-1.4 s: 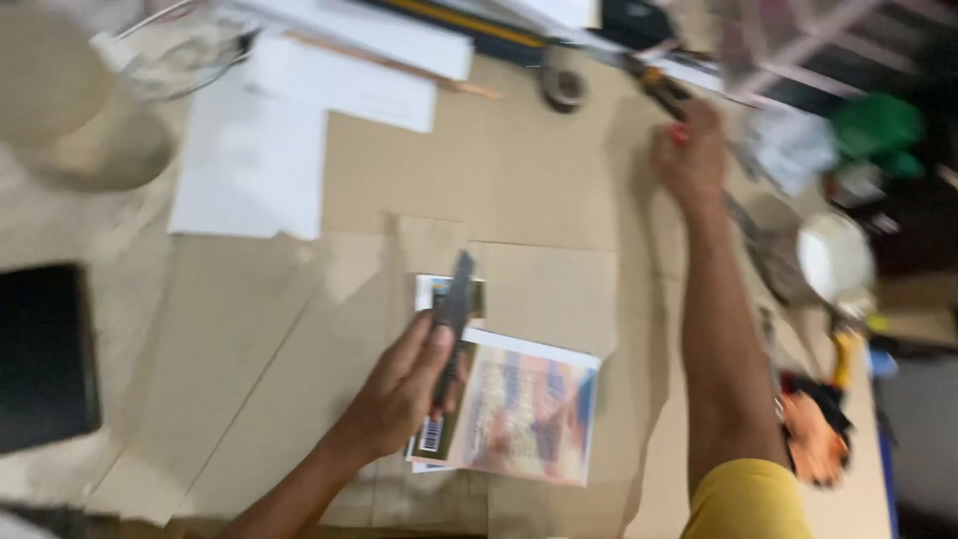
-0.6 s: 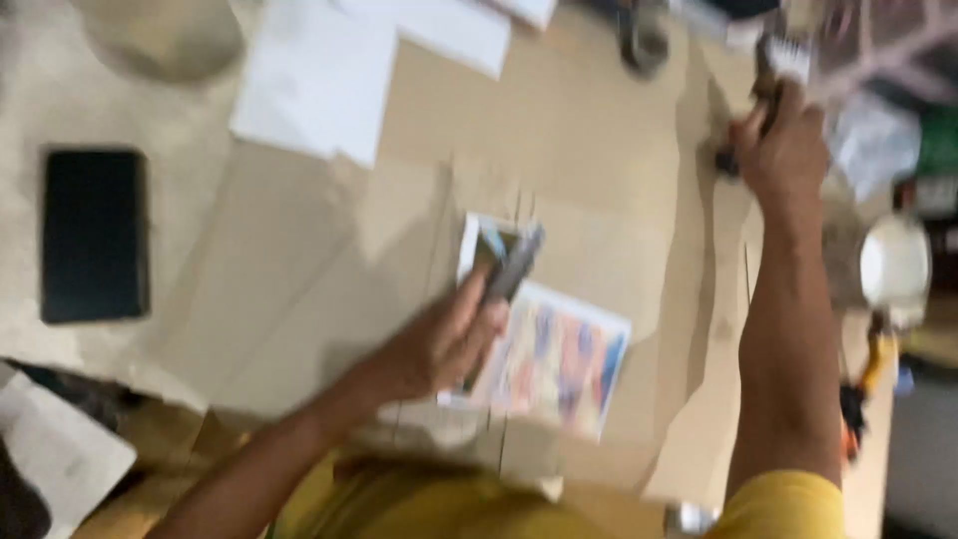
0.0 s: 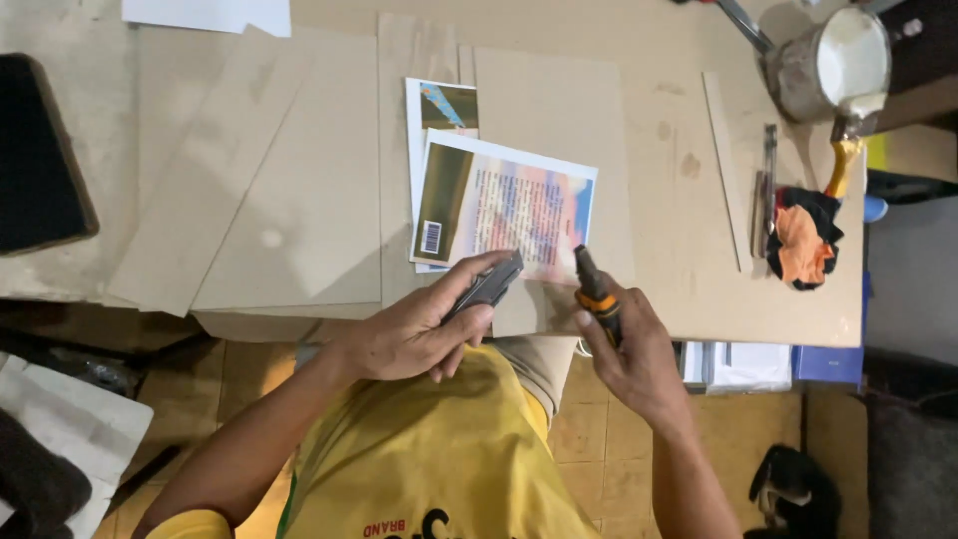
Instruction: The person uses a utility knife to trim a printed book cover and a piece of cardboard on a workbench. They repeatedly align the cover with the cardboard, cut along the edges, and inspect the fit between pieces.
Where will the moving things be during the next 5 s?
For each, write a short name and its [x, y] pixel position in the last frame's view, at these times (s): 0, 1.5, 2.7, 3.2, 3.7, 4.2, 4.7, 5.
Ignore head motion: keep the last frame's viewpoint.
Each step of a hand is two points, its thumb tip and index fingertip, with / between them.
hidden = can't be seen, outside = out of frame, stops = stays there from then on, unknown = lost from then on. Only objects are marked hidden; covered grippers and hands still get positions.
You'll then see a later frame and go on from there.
gray utility knife: [482, 292] [501, 356] [414, 239] [373, 211] [286, 222] [277, 214] stops
orange and black pliers: [597, 296] [575, 377] [714, 256] stops
printed back cover with synopsis and barcode: [504, 207] [504, 207] [502, 216] [498, 217] [498, 192] [638, 149] stops
printed front cover titled the last chapter: [439, 112] [439, 112] [439, 112] [439, 112] [367, 192] stops
left hand: [480, 311]/[506, 255] [495, 382]/[535, 335] [441, 264]/[413, 227] [416, 224]/[396, 217] [338, 232]/[319, 228] [319, 232]/[309, 231] stops
right hand: [581, 315]/[587, 290] [564, 392]/[567, 353] [551, 225]/[573, 141] [531, 264]/[532, 272] [550, 255]/[554, 244] [515, 238]/[530, 200] [529, 151]/[532, 116] [553, 156]/[533, 109]

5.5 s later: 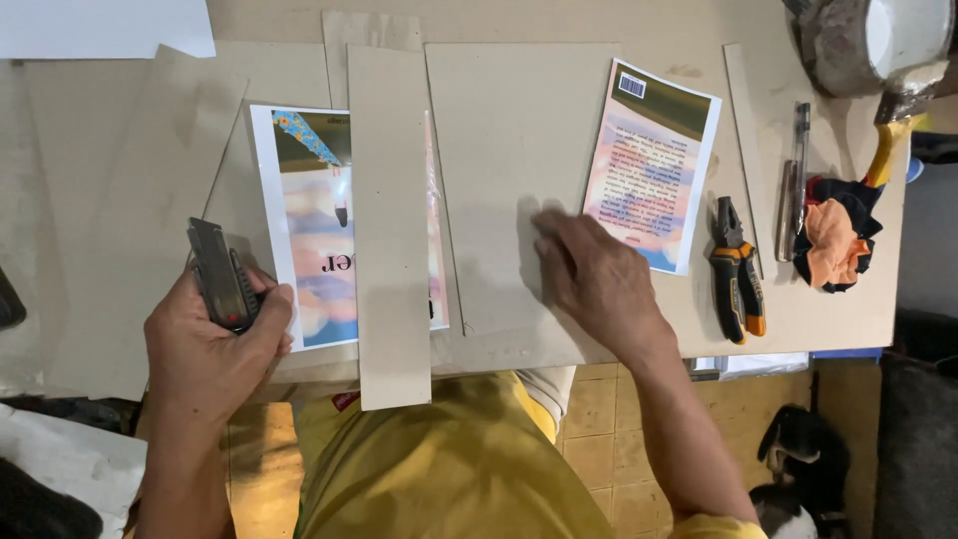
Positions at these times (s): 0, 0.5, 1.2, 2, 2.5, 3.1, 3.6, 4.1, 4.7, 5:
gray utility knife: [222, 280] [219, 279] [210, 290] [326, 265] [495, 313] [498, 323] stops
printed front cover titled the last chapter: [332, 228] [324, 229] [329, 242] [439, 238] [439, 217] [437, 210] [438, 215] stops
wide cardboard strip: [391, 228] [391, 228] [421, 241] [647, 252] [619, 139] stops
left hand: [279, 290]/[263, 299] [276, 293]/[264, 286] [275, 291]/[264, 283] [374, 277]/[364, 250] [477, 318]/[495, 287] [471, 304]/[509, 279] [473, 304]/[504, 279] stops
right hand: [549, 244]/[545, 225] [543, 260]/[527, 249] [448, 416]/[503, 303] [592, 401]/[652, 358] [600, 306]/[633, 262] [507, 172]/[506, 171] [509, 203]/[522, 175] [534, 178]/[529, 166] [522, 194]/[521, 189] [523, 178]/[523, 179]

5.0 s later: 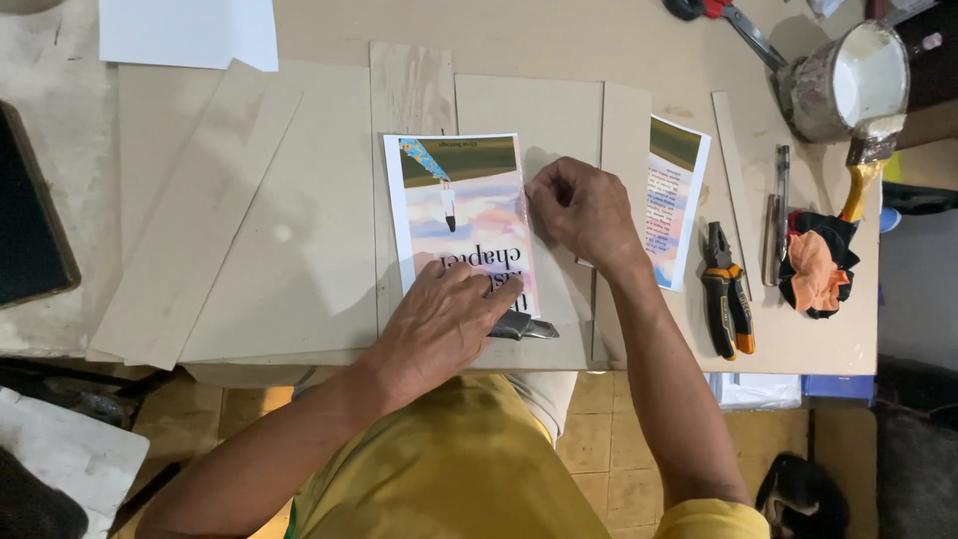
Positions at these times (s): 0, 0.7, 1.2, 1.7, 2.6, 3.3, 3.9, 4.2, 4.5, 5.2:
gray utility knife: [509, 325] [510, 325] [508, 317] [338, 231] hidden hidden hidden [321, 237] stops
printed front cover titled the last chapter: [461, 226] [458, 224] [460, 224] [462, 240] [587, 256] [707, 462] [664, 423] [701, 374] [726, 352] [577, 289]
white block of book pages: hidden hidden hidden hidden hidden [855, 381] [855, 381] [855, 381] [802, 389] [913, 403]
left hand: [483, 303]/[517, 289] [483, 307]/[514, 286] [477, 308]/[520, 281] [376, 216]/[395, 208] [454, 293]/[450, 272] [567, 387]/[581, 324] [648, 418]/[628, 399] [671, 387]/[661, 377] [682, 374]/[676, 368] [547, 341]/[542, 319]
right hand: [536, 192]/[537, 194] [532, 210]/[534, 209] [569, 179]/[547, 186] [574, 311]/[560, 276] [625, 370]/[620, 356] [734, 491]/[735, 495] [799, 389]/[805, 387] [766, 363]/[794, 362] [770, 364]/[798, 368] [901, 422]/[894, 421]

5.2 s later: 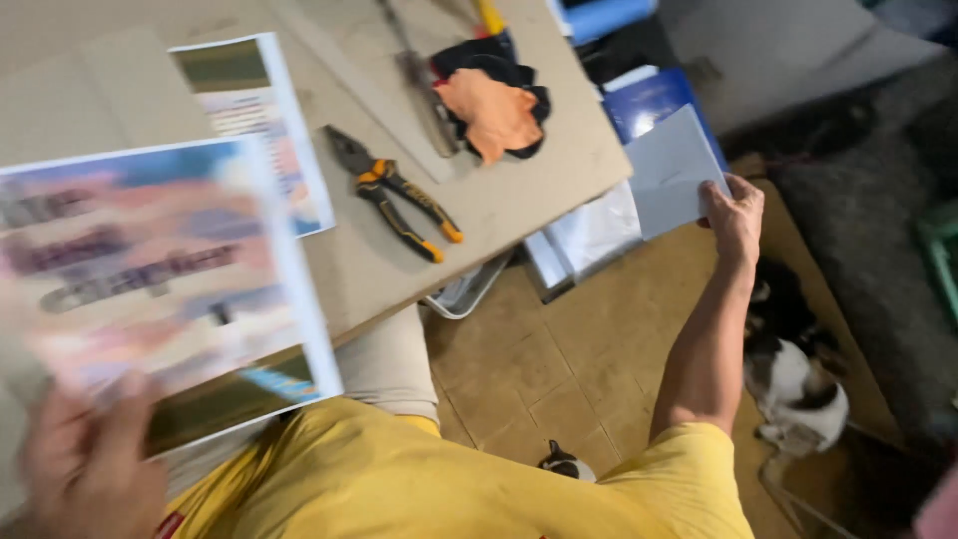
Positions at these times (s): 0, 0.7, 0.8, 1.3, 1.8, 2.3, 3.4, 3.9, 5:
printed front cover titled the last chapter: [165, 292] outside outside [120, 270] outside outside outside outside outside
white block of book pages: [671, 172] outside outside outside outside outside outside outside outside
left hand: [142, 374]/[136, 351] outside outside outside outside outside outside outside [72, 443]/[15, 435]
right hand: [707, 189]/[705, 191] [181, 323]/[194, 293] [127, 339]/[152, 304] [185, 254]/[190, 219] [153, 264]/[170, 221] [133, 261]/[142, 229] [129, 268]/[150, 235] [130, 266]/[154, 235] [107, 283]/[131, 241]

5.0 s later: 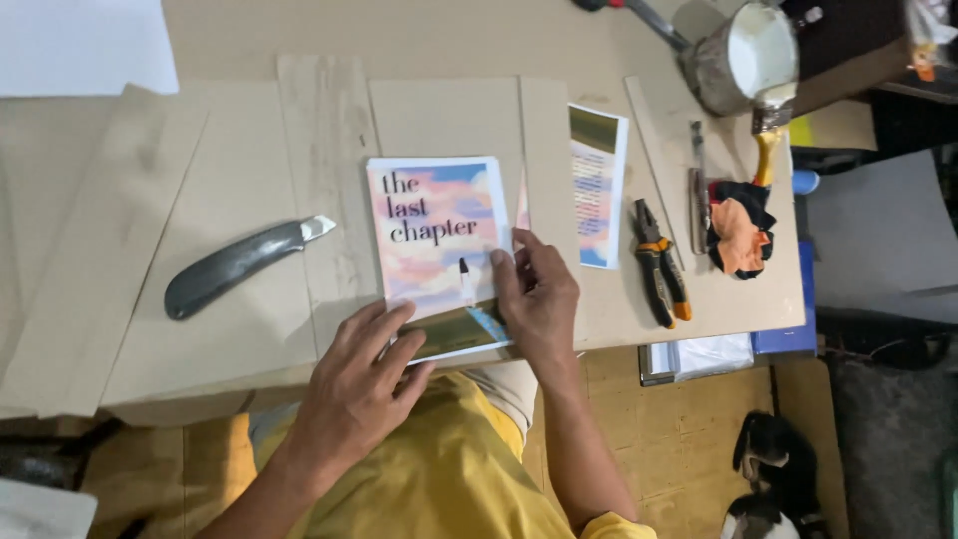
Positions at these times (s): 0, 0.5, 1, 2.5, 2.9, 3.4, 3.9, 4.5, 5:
printed back cover with synopsis and barcode: [590, 186] [590, 186] [590, 186] [663, 191] [609, 249] [519, 355] [466, 265] [396, 240] [341, 235]
printed front cover titled the last chapter: [442, 259] [450, 256] [460, 252] stops
left hand: [432, 358]/[418, 337] [434, 361]/[421, 336] [434, 359]/[420, 335] [439, 361]/[425, 334] [446, 370]/[426, 331] [463, 358]/[470, 302] [393, 297]/[400, 274] [316, 284]/[322, 265] [268, 283]/[268, 263]
right hand: [498, 257]/[512, 232] [500, 256]/[512, 233] [589, 250]/[605, 233] [751, 256]/[738, 255] [719, 251]/[703, 246] [543, 268]/[536, 271] [552, 263]/[530, 257] [493, 266]/[473, 264] [570, 235]/[549, 269]

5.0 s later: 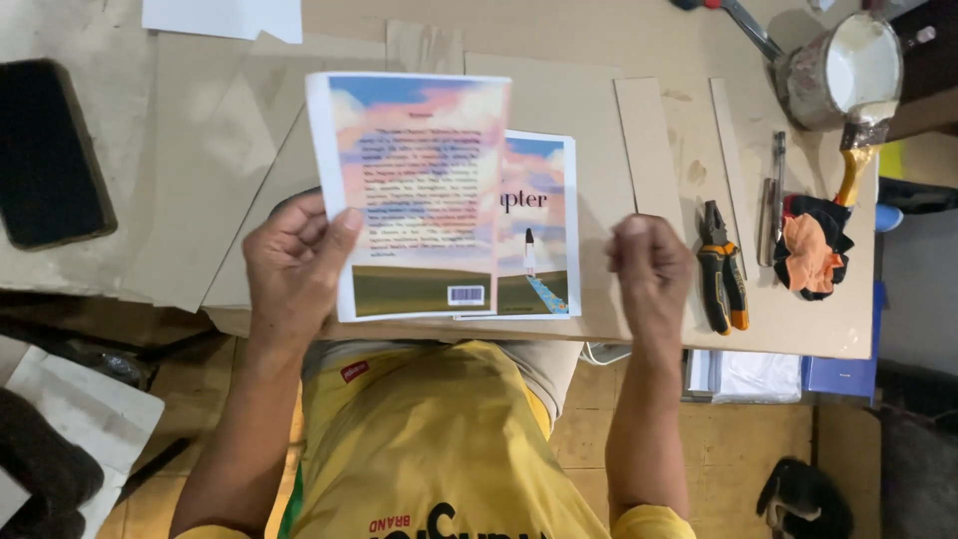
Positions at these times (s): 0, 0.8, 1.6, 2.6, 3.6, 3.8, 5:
printed back cover with synopsis and barcode: [412, 195] [291, 172] [239, 138] stops
printed front cover titled the last chapter: [524, 225] [524, 225] [368, 131] [410, 111] [402, 109] [397, 110] [409, 112]
left hand: [359, 212]/[360, 195] [266, 192]/[192, 149] [380, 302]/[349, 241] [395, 245]/[386, 212] [388, 262]/[375, 212] [383, 261]/[373, 214] [364, 213]/[378, 182]
right hand: [638, 216]/[610, 247] [588, 271]/[582, 270] [507, 255]/[517, 231] [510, 224]/[518, 208] [510, 233]/[520, 217] stops

